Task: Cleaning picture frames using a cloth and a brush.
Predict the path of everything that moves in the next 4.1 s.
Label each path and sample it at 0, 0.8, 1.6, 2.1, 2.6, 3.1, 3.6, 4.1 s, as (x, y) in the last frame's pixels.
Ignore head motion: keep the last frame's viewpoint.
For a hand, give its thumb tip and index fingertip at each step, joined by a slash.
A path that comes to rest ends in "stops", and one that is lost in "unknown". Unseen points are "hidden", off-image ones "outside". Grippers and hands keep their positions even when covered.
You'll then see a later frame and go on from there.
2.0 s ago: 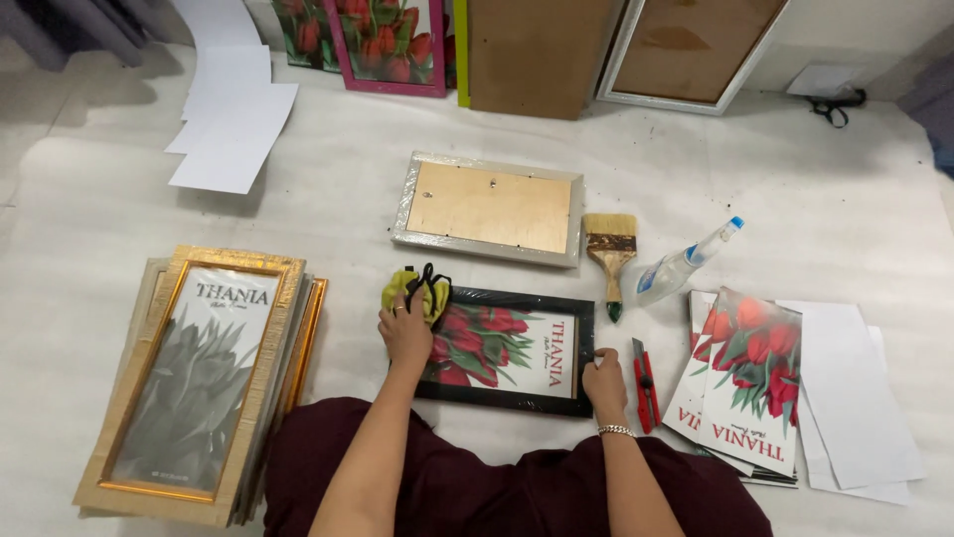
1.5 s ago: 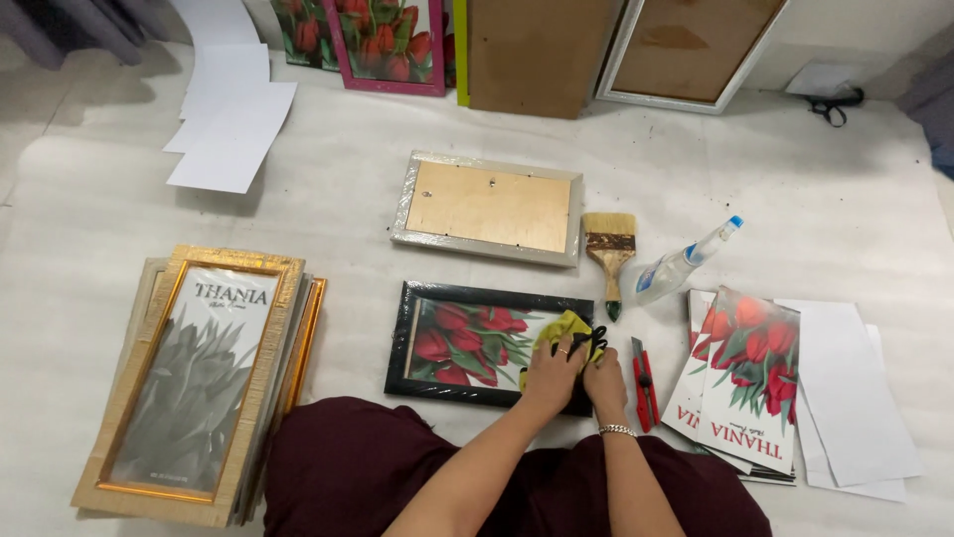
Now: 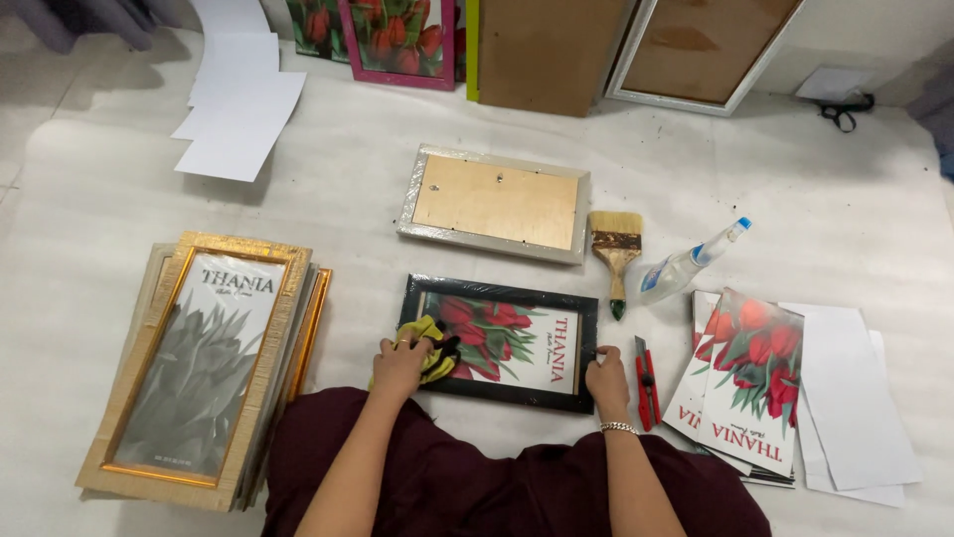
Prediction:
yellow and black cloth: (428, 346) (568, 316) (497, 293) (453, 342) (441, 293) (577, 334) (424, 304) (564, 363)
left hand: (412, 370)/(427, 353) (571, 323)/(576, 316) (478, 307)/(495, 287) (432, 367)/(451, 346) (440, 321)/(440, 292) (581, 365)/(592, 339) (419, 328)/(423, 305) (565, 390)/(575, 359)

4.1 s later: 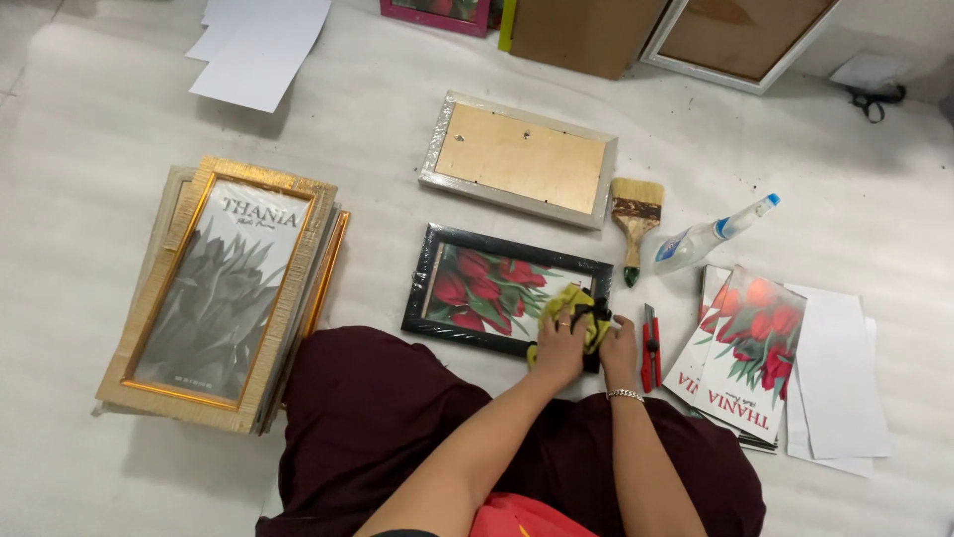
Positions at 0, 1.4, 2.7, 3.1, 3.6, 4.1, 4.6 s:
yellow and black cloth: (574, 319) (557, 282) (455, 251) (551, 293) (448, 299) (592, 315) (446, 280)
left hand: (573, 345)/(585, 316) (419, 264)/(415, 267) (406, 255)/(413, 268) (405, 252)/(418, 265) (407, 257)/(410, 266) stops
right hand: (613, 331)/(616, 318) (537, 302)/(545, 276) (437, 281)/(433, 249) (537, 314)/(538, 281) (434, 331)/(420, 306) (584, 334)/(583, 308) (434, 312)/(420, 283)

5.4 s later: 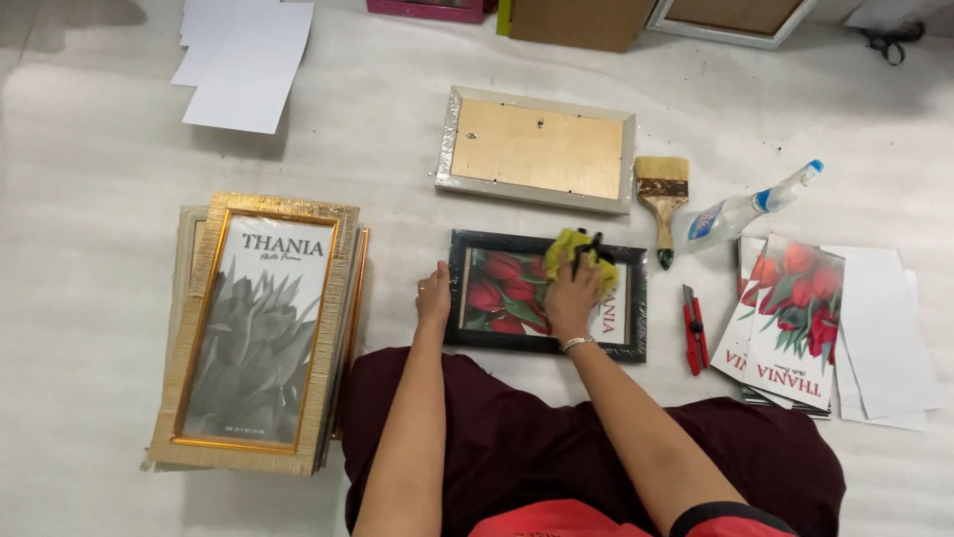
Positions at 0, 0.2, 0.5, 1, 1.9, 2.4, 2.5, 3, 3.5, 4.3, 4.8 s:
yellow and black cloth: (581, 260) (482, 277) (463, 270) (498, 306) (624, 258) (622, 312) (579, 306) (555, 269) (514, 254) (563, 302) (666, 304)
left hand: (444, 260)/(447, 270) (439, 258)/(446, 272) (421, 254)/(430, 274) (428, 261)/(448, 266) (431, 258)/(448, 264) (436, 257)/(451, 265) (434, 256)/(451, 264) (431, 258)/(453, 265) (429, 258)/(451, 265) (430, 257)/(448, 263) (450, 270)/(445, 273)
right hand: (555, 283)/(563, 252) (475, 314)/(460, 285) (470, 297)/(453, 282) (507, 338)/(488, 323) (620, 275)/(607, 248) (603, 339)/(603, 305) (563, 338)/(559, 301) (537, 303)/(535, 269) (495, 283)/(494, 252) (546, 333)/(534, 306) (661, 308)/(668, 287)

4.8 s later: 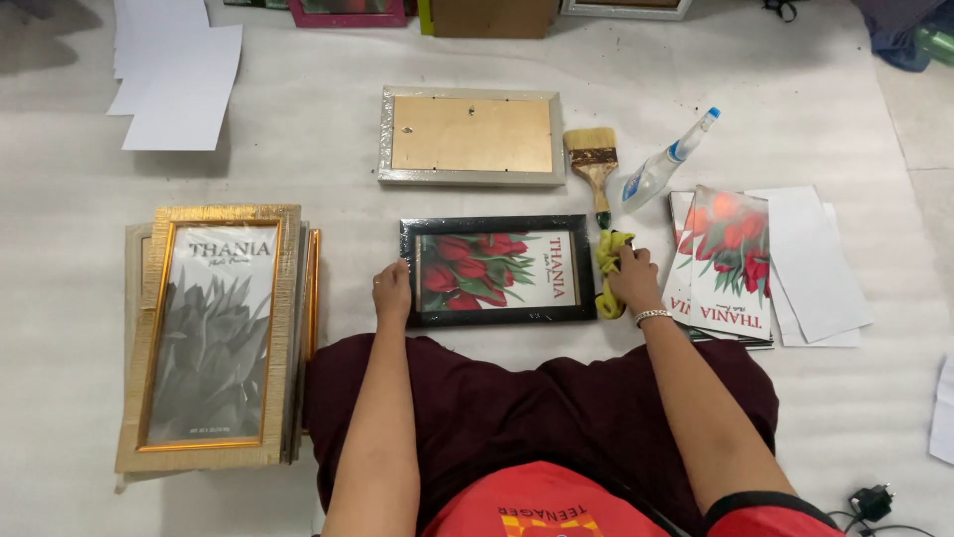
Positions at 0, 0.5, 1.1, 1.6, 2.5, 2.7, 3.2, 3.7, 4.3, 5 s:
yellow and black cloth: (613, 268) (641, 279) stops
black picture frame with red tulips: (498, 270) (498, 265) (502, 266) (499, 232) (480, 132) (478, 130) stops
gold picture frame with grey tulips: (210, 334) (210, 334) (210, 334) (210, 334) (210, 334) (210, 334) (210, 334) (210, 334) (229, 318) (271, 290)
left hand: (402, 257)/(401, 263) (409, 277)/(394, 275) (408, 270)/(404, 275) (401, 249)/(399, 247) (395, 174)/(386, 158) (393, 175)/(384, 158) (408, 220)/(369, 202) (359, 323)/(327, 301) (250, 433)/(200, 447) (204, 433)/(167, 425)
right hand: (611, 275)/(615, 255) (579, 279)/(597, 262) (592, 299)/(598, 275) (607, 240)/(610, 245) (572, 144)/(580, 149) (564, 151)/(571, 150) (518, 215)/(530, 194) (445, 296)/(444, 288) (283, 213)/(282, 212) (406, 210)/(393, 210)

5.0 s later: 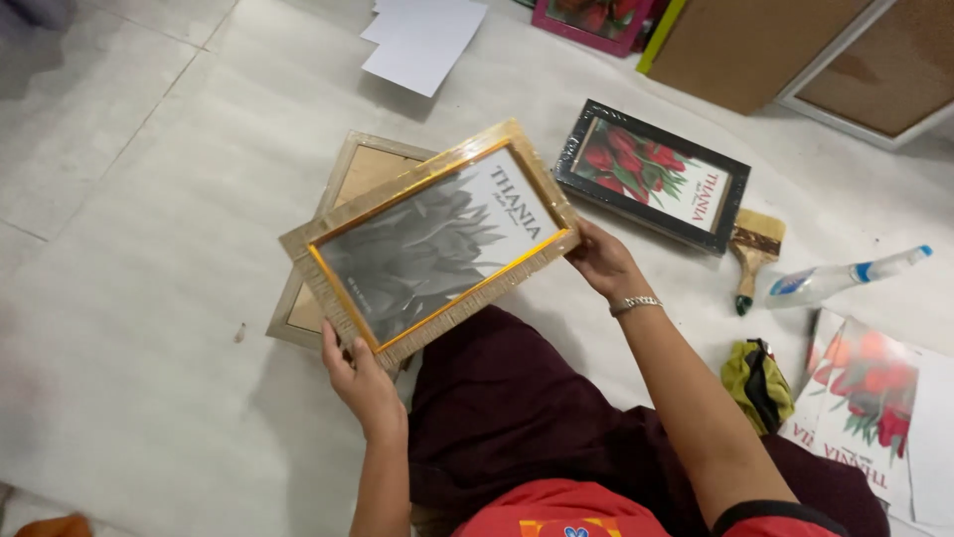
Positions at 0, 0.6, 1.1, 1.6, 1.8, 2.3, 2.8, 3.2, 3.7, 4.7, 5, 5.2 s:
gold picture frame with grey tulips: (435, 245) (633, 287) (625, 298) (639, 300) (638, 300) (630, 298) (633, 304) stops
wide wooden paintbrush: (754, 251) (754, 251) (754, 251) (754, 251) (754, 251) (754, 251) (754, 251) (766, 242) (802, 325) (784, 270) (747, 330) (789, 276)
left hand: (359, 343)/(329, 322) (544, 273)/(537, 248) (533, 295)/(537, 268) (584, 316)/(544, 263) (588, 309)/(542, 262) (578, 296)/(546, 259) (572, 287)/(542, 264) (577, 285)/(544, 264) (574, 280)/(547, 262) (549, 262)/(509, 257) stops
right hand: (582, 224)/(565, 219) (720, 368)/(722, 361) (699, 376)/(703, 368) (697, 357)/(718, 349) (721, 360)/(729, 344) (700, 356)/(715, 355) (757, 305)/(758, 303) (739, 289)/(742, 281) (823, 305)/(857, 311) (765, 266)/(775, 248) (732, 327)/(729, 325) (773, 277)/(792, 261)

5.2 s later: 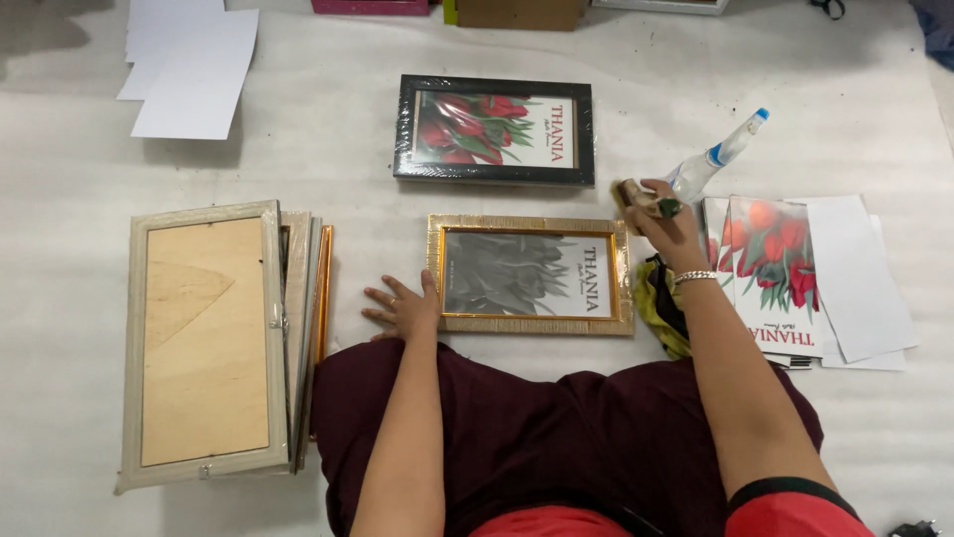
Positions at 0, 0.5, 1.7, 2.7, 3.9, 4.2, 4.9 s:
wide wooden paintbrush: (641, 201) (568, 288) (448, 240) (633, 227) (538, 209) (481, 302) (464, 259)
left hand: (423, 271)/(385, 279) (408, 268)/(387, 278) (395, 266)/(390, 276) stops
right hand: (627, 209)/(640, 184) (561, 305)/(556, 287) (451, 251)/(445, 230) (620, 231)/(632, 215) (525, 212)/(534, 195) (481, 322)/(473, 302) (453, 268)/(457, 249)

